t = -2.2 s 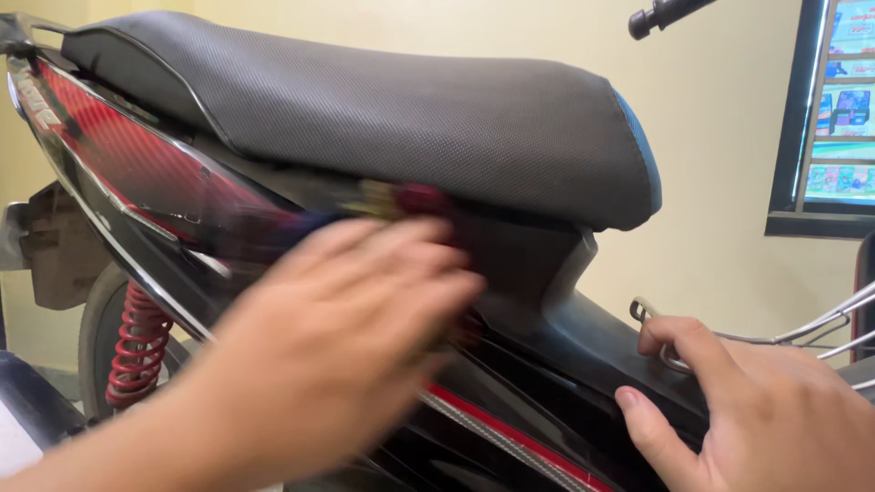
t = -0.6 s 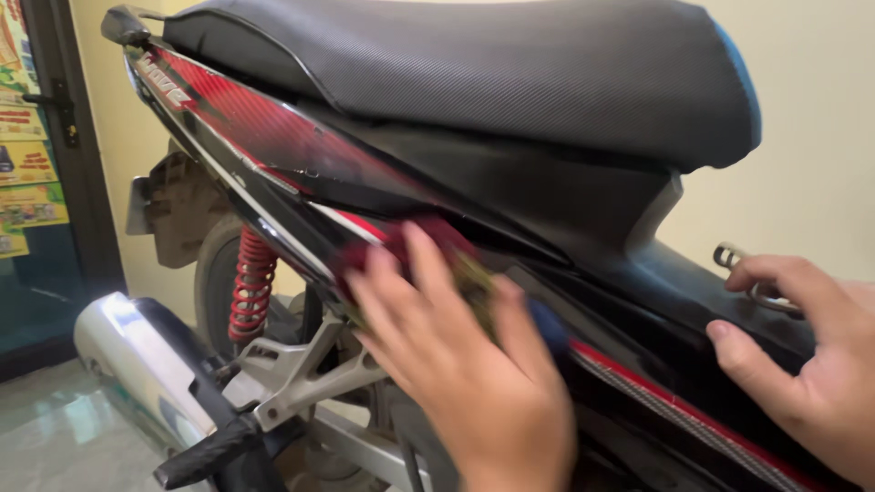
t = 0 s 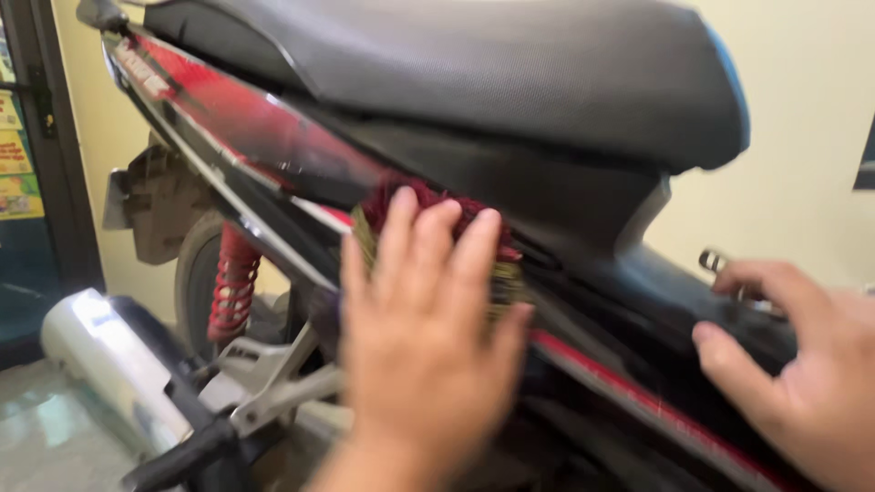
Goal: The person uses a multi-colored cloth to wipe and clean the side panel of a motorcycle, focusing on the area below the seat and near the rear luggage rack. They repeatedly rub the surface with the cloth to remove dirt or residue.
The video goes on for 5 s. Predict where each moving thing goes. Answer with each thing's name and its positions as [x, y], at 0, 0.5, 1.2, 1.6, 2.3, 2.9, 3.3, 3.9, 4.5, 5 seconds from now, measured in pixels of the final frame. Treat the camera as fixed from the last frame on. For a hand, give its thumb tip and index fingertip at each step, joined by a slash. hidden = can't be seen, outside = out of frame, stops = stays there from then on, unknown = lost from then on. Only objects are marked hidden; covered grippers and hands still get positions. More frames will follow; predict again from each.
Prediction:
blue, yellow and red woven cloth: [435, 253] [557, 255] [458, 222] [576, 240] [530, 221] [436, 226] [574, 256] [559, 297] [661, 299] [595, 319]
left hand: [528, 305]/[494, 225] [635, 377]/[666, 319] [484, 329]/[531, 242] [695, 363]/[671, 309] [647, 336]/[647, 273] [520, 329]/[531, 253] [635, 415]/[656, 288] [538, 319]/[543, 289] [524, 367]/[572, 276] [402, 128]/[473, 184]
right hand: [708, 339]/[721, 304] [702, 352]/[717, 315] [702, 356]/[724, 319] [708, 356]/[726, 310] [724, 347]/[729, 321] [749, 340]/[777, 282] [745, 355]/[747, 307] [645, 435]/[604, 333] [751, 293]/[629, 275] [784, 268]/[748, 292]

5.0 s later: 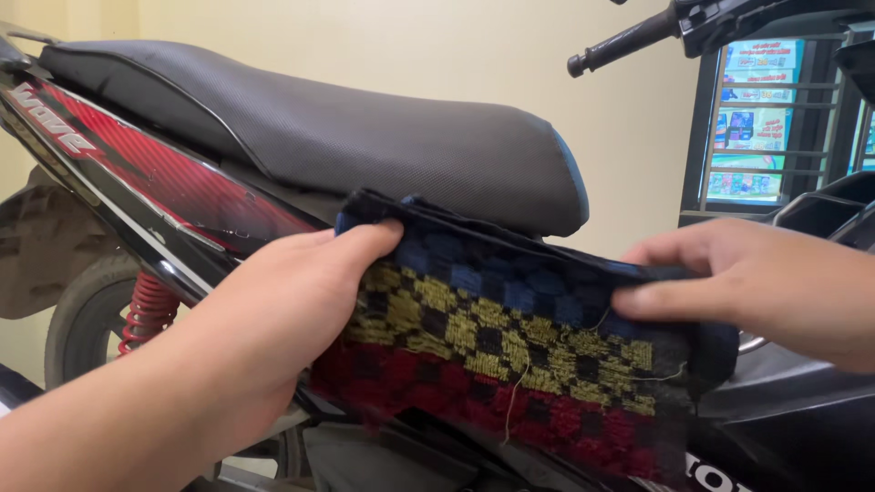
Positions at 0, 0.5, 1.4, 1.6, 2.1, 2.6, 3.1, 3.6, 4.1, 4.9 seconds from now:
blue, yellow and red woven cloth: [513, 342] [531, 364] [539, 385] [503, 390] [542, 369] [493, 328] [510, 345] [528, 365] [529, 365] [508, 359]
left hand: [402, 237]/[436, 261] [423, 221]/[431, 266] [619, 334]/[522, 328] [606, 329]/[513, 341] [557, 202]/[475, 350] [329, 263]/[291, 276] [316, 279]/[325, 273] [311, 316]/[331, 310] [318, 314]/[337, 315] [296, 282]/[308, 229]
right hand: [610, 304]/[597, 317] [651, 296]/[564, 350] [535, 357]/[529, 268] [550, 349]/[507, 311] [595, 256]/[560, 265] [672, 239]/[683, 262] [679, 242]/[674, 253] [698, 249]/[704, 241] [712, 231]/[704, 249] [712, 232]/[712, 260]

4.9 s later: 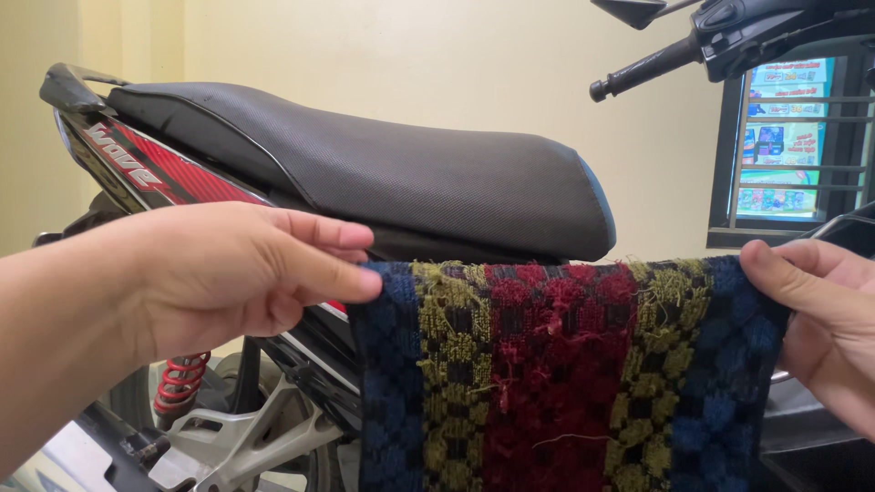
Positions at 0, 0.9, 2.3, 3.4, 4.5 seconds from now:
blue, yellow and red woven cloth: [561, 376] [608, 392] [537, 430] [661, 395] [568, 415]
left hand: [371, 302]/[375, 253] [609, 248]/[619, 258] [567, 272]/[584, 285] [632, 356]/[671, 382] [504, 433]/[506, 357]
right hand: [757, 254]/[758, 280] [612, 240]/[614, 250] outside [696, 279]/[609, 334] [620, 448]/[592, 407]

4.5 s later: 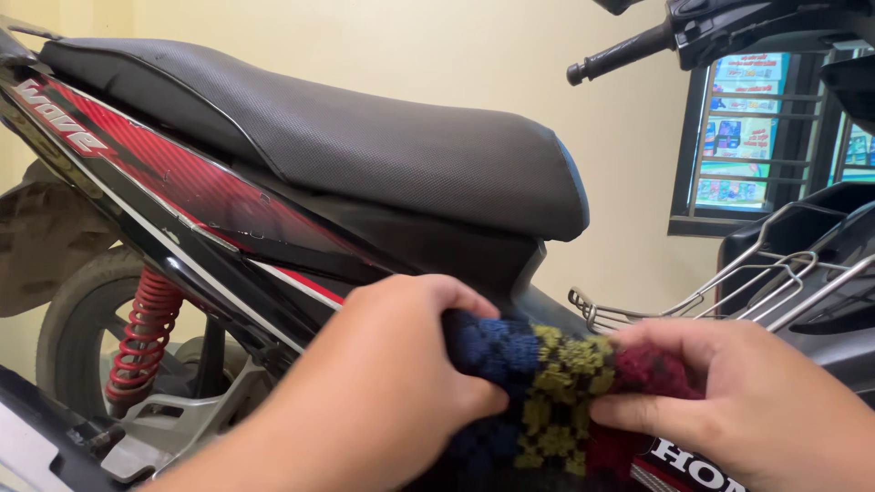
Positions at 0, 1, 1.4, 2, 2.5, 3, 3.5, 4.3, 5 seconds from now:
blue, yellow and red woven cloth: [554, 390] [500, 302] [490, 304] [473, 298] [462, 299] [564, 305] [569, 326] [498, 321] [439, 319]
left hand: [496, 408]/[496, 334] [470, 257]/[464, 218] [518, 339]/[510, 326] [523, 407]/[521, 300] [478, 390]/[507, 309] [611, 387]/[560, 327] [633, 415]/[612, 322] [525, 423]/[546, 338] [446, 418]/[485, 331]
right hand: [601, 421]/[574, 383] [531, 278]/[529, 280] [519, 304]/[556, 275] [610, 328]/[627, 357] [611, 336]/[626, 357] [629, 344]/[646, 370] [625, 344]/[628, 348] [618, 358]/[623, 341] [620, 350]/[621, 332]

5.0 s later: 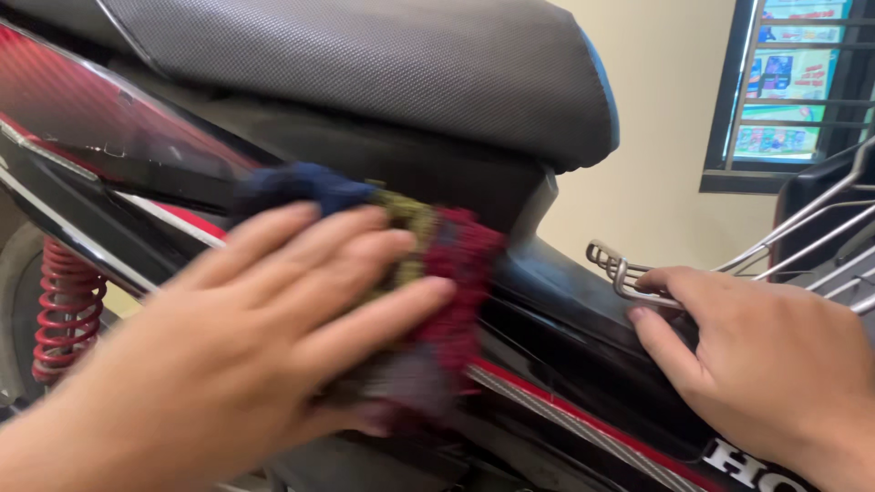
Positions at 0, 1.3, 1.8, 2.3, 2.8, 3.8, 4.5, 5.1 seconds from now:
blue, yellow and red woven cloth: [376, 273] [272, 252] [394, 270] [520, 326] [491, 291] [277, 245] [352, 328] [340, 295]
left hand: [391, 418]/[443, 289] [255, 360]/[339, 242] [325, 363]/[443, 262] [617, 465]/[589, 299] [609, 406]/[585, 285] [272, 373]/[344, 245] outside/[424, 374] [343, 420]/[374, 329]
right hand: [649, 318]/[649, 294] [647, 316]/[641, 298] [650, 321]/[640, 296] [650, 322]/[642, 291] [653, 319]/[639, 292] [658, 321]/[641, 291] [667, 319]/[645, 290] [667, 318]/[647, 291]

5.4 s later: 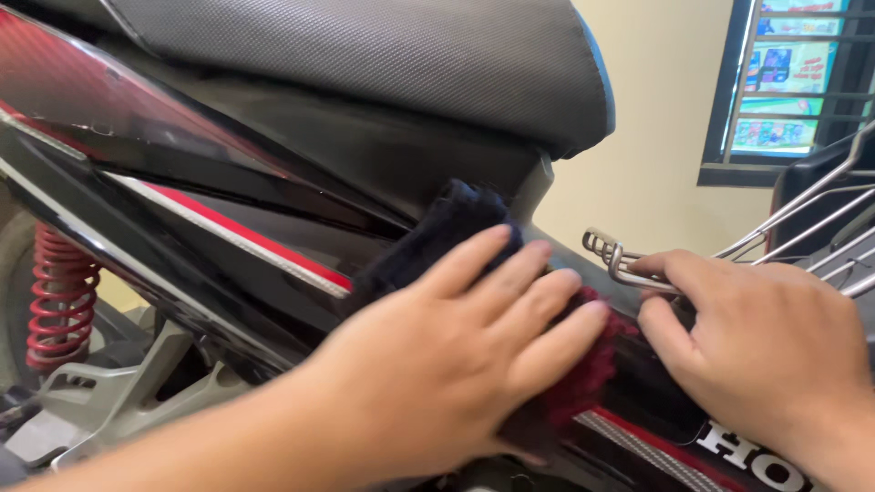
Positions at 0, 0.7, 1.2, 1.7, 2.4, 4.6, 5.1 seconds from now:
blue, yellow and red woven cloth: [485, 307] [414, 356] [488, 284] [488, 282] [540, 241] [368, 257] [528, 264]
left hand: [538, 442]/[600, 318] [366, 462]/[465, 475] [559, 389]/[611, 256] [541, 364]/[574, 302] [636, 317]/[583, 292] [343, 340]/[417, 253] [641, 354]/[580, 289]
right hand: [663, 303]/[647, 278] [669, 306]/[645, 285] [663, 310]/[645, 283] [667, 308]/[648, 281] [658, 314]/[657, 290] [705, 395]/[686, 344] [656, 336]/[658, 297]

